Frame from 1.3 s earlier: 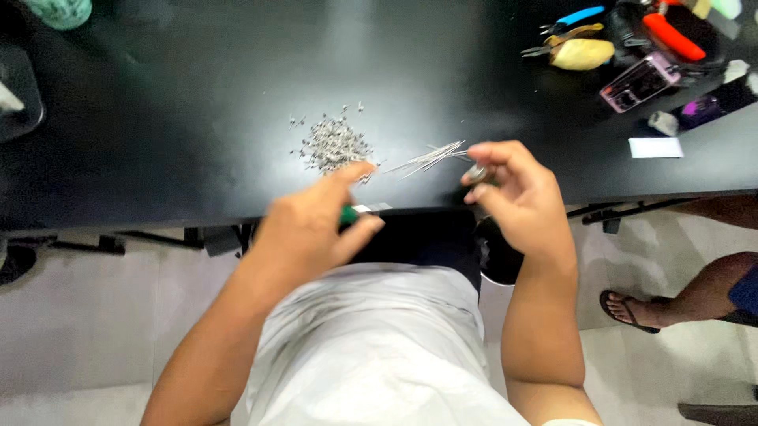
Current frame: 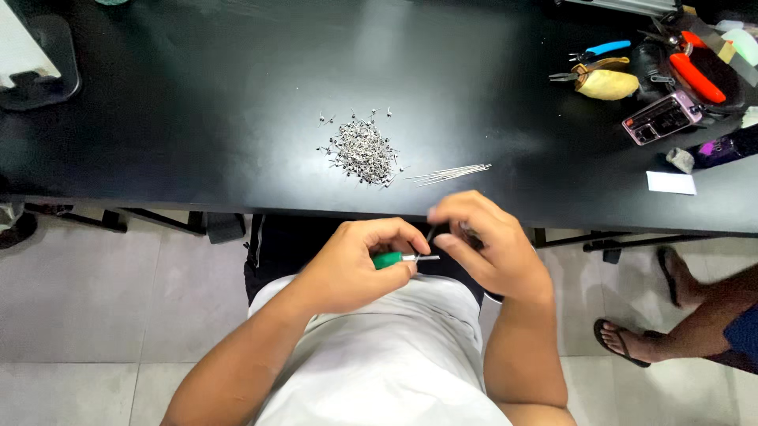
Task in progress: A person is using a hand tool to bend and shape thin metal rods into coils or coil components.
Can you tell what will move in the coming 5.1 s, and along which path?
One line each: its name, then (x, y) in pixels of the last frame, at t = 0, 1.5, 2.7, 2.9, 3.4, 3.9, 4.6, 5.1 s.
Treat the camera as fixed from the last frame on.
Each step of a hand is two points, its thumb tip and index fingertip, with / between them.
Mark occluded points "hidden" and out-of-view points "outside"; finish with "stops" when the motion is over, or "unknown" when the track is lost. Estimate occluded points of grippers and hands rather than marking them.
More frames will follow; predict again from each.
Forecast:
green-handled mandrel tool with thin steel tip: (396, 259) (406, 250) (352, 181) (335, 171) (403, 250) (406, 256) (397, 245) (405, 251)
green-handled winding tool with metal socket: (469, 233) (433, 250) (521, 180) hidden hidden hidden (451, 242) (438, 254)
thin metal rod: hidden hidden hidden hidden hidden (437, 248) (412, 219) (420, 237)
left hand: (410, 264)/(425, 251) (396, 244)/(414, 239) (373, 185)/(369, 140) (362, 170)/(349, 132) (418, 258)/(429, 238) (423, 264)/(442, 244) (412, 255)/(414, 235) (413, 270)/(423, 226)
right hand: (441, 233)/(432, 218) (448, 229)/(441, 262) (495, 176)/(491, 153) (473, 171)/(472, 166) (475, 161)/(476, 167) (449, 227)/(452, 231) (450, 250)/(448, 236) (450, 230)/(451, 275)

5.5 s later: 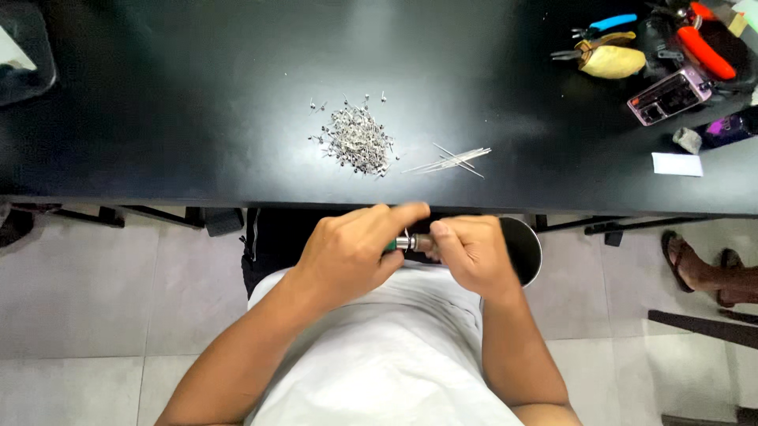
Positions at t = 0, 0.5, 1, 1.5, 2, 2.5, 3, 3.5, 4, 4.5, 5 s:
green-handled mandrel tool with thin steel tip: (396, 244) (399, 244) (387, 232) (329, 168) (401, 240) (394, 244) (388, 232) (405, 240) (398, 237) (394, 240) (388, 219)
green-handled winding tool with metal socket: (425, 244) (424, 243) (433, 230) (441, 222) (450, 213) (460, 204) (432, 231) (435, 242) (424, 233) (428, 241) (482, 202)
thin metal rod: hidden hidden hidden hidden (439, 233) (427, 218) (404, 202) (417, 240) (404, 243) (408, 243) (408, 215)
left hand: (394, 240)/(422, 214) (389, 244)/(400, 244) (394, 258)/(412, 190) (368, 159)/(353, 136) (417, 245)/(436, 226) (410, 249)/(424, 233) (404, 240)/(408, 221) (402, 241)/(423, 223) (387, 232)/(399, 235) (391, 239)/(404, 235) (398, 237)/(415, 177)
right hand: (434, 221)/(438, 261) (430, 227)/(421, 234) (438, 236)/(427, 221) (472, 146)/(470, 145) (443, 222)/(450, 226) (452, 214)/(441, 190) (446, 235)/(441, 235) (446, 214)/(450, 260) (430, 235)/(424, 223) (425, 245)/(422, 236) (470, 216)/(470, 180)

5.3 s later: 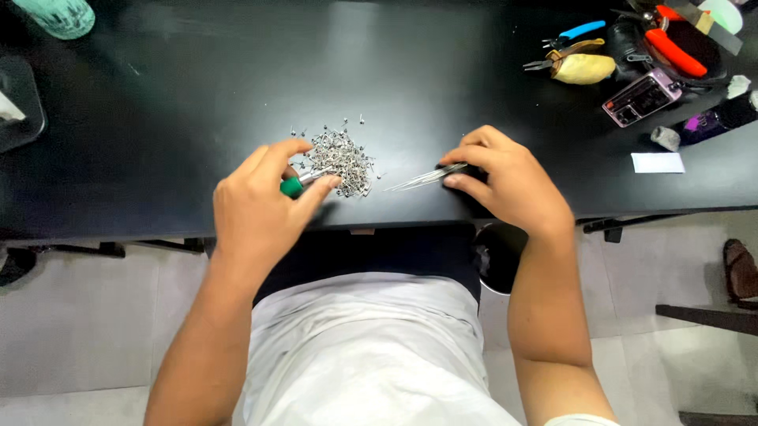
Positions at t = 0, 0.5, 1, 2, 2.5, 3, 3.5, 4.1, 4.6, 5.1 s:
green-handled mandrel tool with thin steel tip: (297, 185) (378, 264) (374, 260) (382, 259) (381, 258) (380, 261) (364, 239) (288, 178) stops
green-handled winding tool with metal socket: (454, 219) (447, 220) (440, 220) (414, 257) (405, 253) (408, 259) (457, 218) hidden hidden hidden
bunch of thin metal rods: (428, 178) (428, 178) (428, 178) (428, 178) (428, 178) (428, 178) (428, 178) (428, 178) (443, 169) (448, 167)
thin metal rod: hidden (422, 238) (404, 226) (395, 255) (387, 265) (389, 263) (384, 233) hidden hidden hidden
left hand: (329, 180)/(308, 152) (394, 270)/(409, 253) (387, 266)/(403, 248) (385, 265)/(402, 240) (372, 259)/(378, 258) (375, 259)/(387, 256) (377, 255)/(383, 185) (319, 166)/(291, 133) (318, 167)/(294, 138) (318, 172)/(298, 143)
right hand: (451, 176)/(447, 161) (428, 222)/(435, 225) (429, 231)/(412, 212) (422, 231)/(432, 279) (410, 252)/(407, 244) (406, 263)/(401, 250) (449, 231)/(443, 193) (420, 172)/(421, 171) (399, 219)/(401, 180) (455, 169)/(451, 154)

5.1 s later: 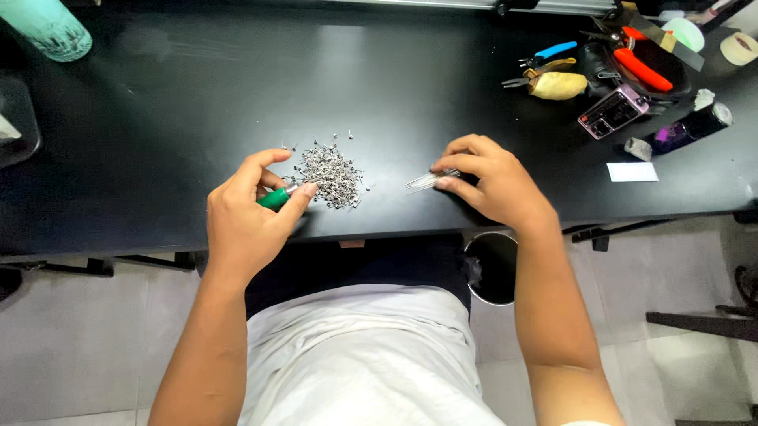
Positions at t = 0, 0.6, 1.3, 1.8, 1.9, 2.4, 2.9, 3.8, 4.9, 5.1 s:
green-handled mandrel tool with thin steel tip: (280, 196) (370, 259) (361, 267) (359, 266) (359, 272) (369, 267) (365, 266) (346, 235) (360, 262) (367, 265)
green-handled winding tool with metal socket: hidden hidden (431, 223) (400, 259) (394, 267) (392, 265) (395, 263) (453, 209) hidden hidden
bunch of thin metal rods: (431, 179) (412, 182) stops
thin metal rod: hidden hidden (381, 243) (375, 240) (378, 247) (374, 272) (377, 272) hidden hidden hidden
left hand: (306, 186)/(287, 158) (388, 264)/(400, 240) (373, 273)/(383, 253) (374, 274)/(377, 253) (372, 280)/(379, 258) (359, 265)/(368, 263) (358, 264)/(382, 250) (361, 246)/(364, 182) (376, 263)/(391, 245) (383, 269)/(397, 248)
right hand: (439, 181)/(435, 167) (421, 206)/(424, 212) (429, 232)/(410, 202) (411, 267)/(406, 275) (402, 279)/(401, 285) (392, 271)/(385, 259) (397, 266)/(397, 259) (443, 222)/(441, 185) (422, 187)/(426, 194) (409, 236)/(417, 238)

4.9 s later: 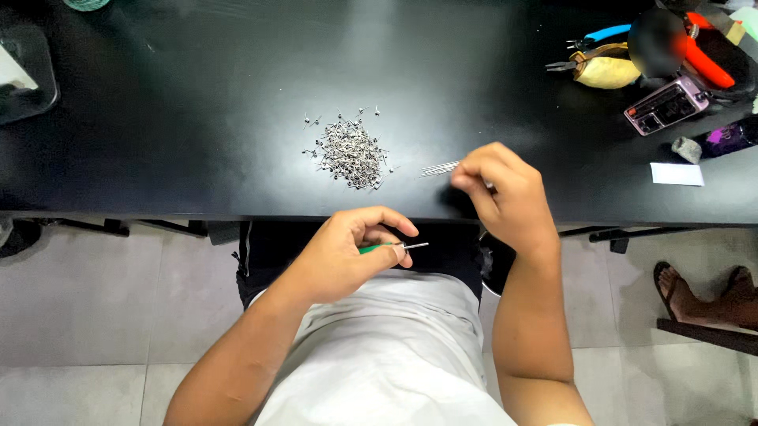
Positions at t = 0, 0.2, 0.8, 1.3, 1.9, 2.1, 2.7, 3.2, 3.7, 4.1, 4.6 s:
green-handled mandrel tool with thin steel tip: (381, 248) (388, 252) (382, 245) (381, 252) (393, 257) (398, 256) (392, 258) (374, 233) (322, 194) (372, 242) (391, 255)
green-handled winding tool with metal socket: hidden hidden (456, 213) (423, 250) (422, 257) (424, 256) (422, 258) (467, 208) hidden hidden hidden
thin metal rod: hidden (433, 241) (407, 215) (401, 227) (398, 265) (408, 256) (400, 260) (393, 227) hidden hidden hidden
left hand: (399, 251)/(415, 234) (406, 258)/(422, 238) (393, 256)/(407, 236) (394, 259)/(401, 238) (384, 257)/(394, 257) (384, 249)/(400, 248) (385, 254)/(395, 254) (384, 251)/(394, 183) (354, 185)/(340, 157) (395, 242)/(400, 220) (408, 258)/(424, 240)
right hand: (453, 175)/(457, 183) (436, 226)/(443, 229) (448, 222)/(438, 196) (430, 260)/(431, 271) (414, 272)/(410, 256) (429, 238)/(424, 255) (417, 267)/(414, 255) (454, 224)/(451, 202) (459, 166)/(453, 160) (466, 163)/(466, 161) (451, 220)/(454, 227)

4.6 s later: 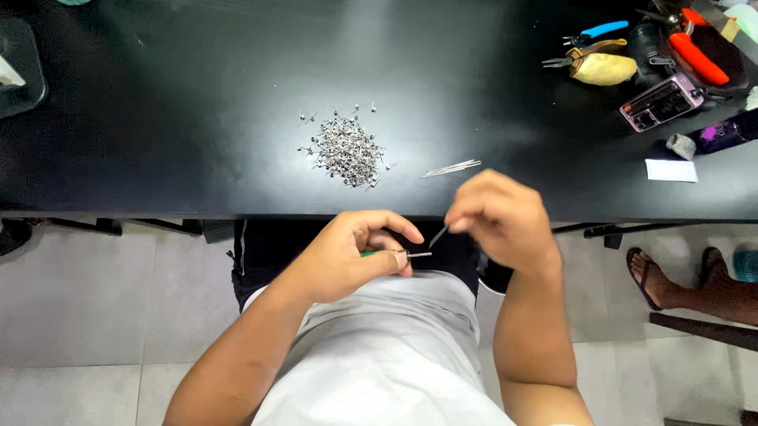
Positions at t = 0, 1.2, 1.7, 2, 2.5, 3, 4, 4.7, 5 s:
green-handled mandrel tool with thin steel tip: (386, 254) (381, 255) (386, 255) (389, 255) (384, 256) (372, 224) (387, 260) (382, 250) (390, 254)
green-handled winding tool with metal socket: hidden (419, 255) (419, 254) (418, 255) (419, 253) (490, 193) hidden (425, 247) (426, 253)
thin metal rod: (438, 235) (403, 245) (401, 264) (396, 262) (402, 253) (398, 222) hidden hidden hidden
thin metal rod: hidden hidden hidden hidden hidden hidden (419, 254) (401, 224) (410, 233)
left hand: (403, 258)/(419, 239) (395, 264)/(401, 244) (386, 254)/(412, 232) (380, 255)/(391, 258) (383, 259)/(411, 230) (390, 239)/(395, 176) (408, 266)/(425, 248) (397, 257)/(402, 236) (398, 262)/(401, 242)
right hand: (446, 220)/(449, 226) (421, 265)/(418, 261) (418, 260)/(417, 252) (418, 269)/(416, 253) (419, 249)/(415, 249) (476, 208)/(474, 171) (426, 242)/(429, 241) (433, 253)/(429, 259) (437, 239)/(441, 272)

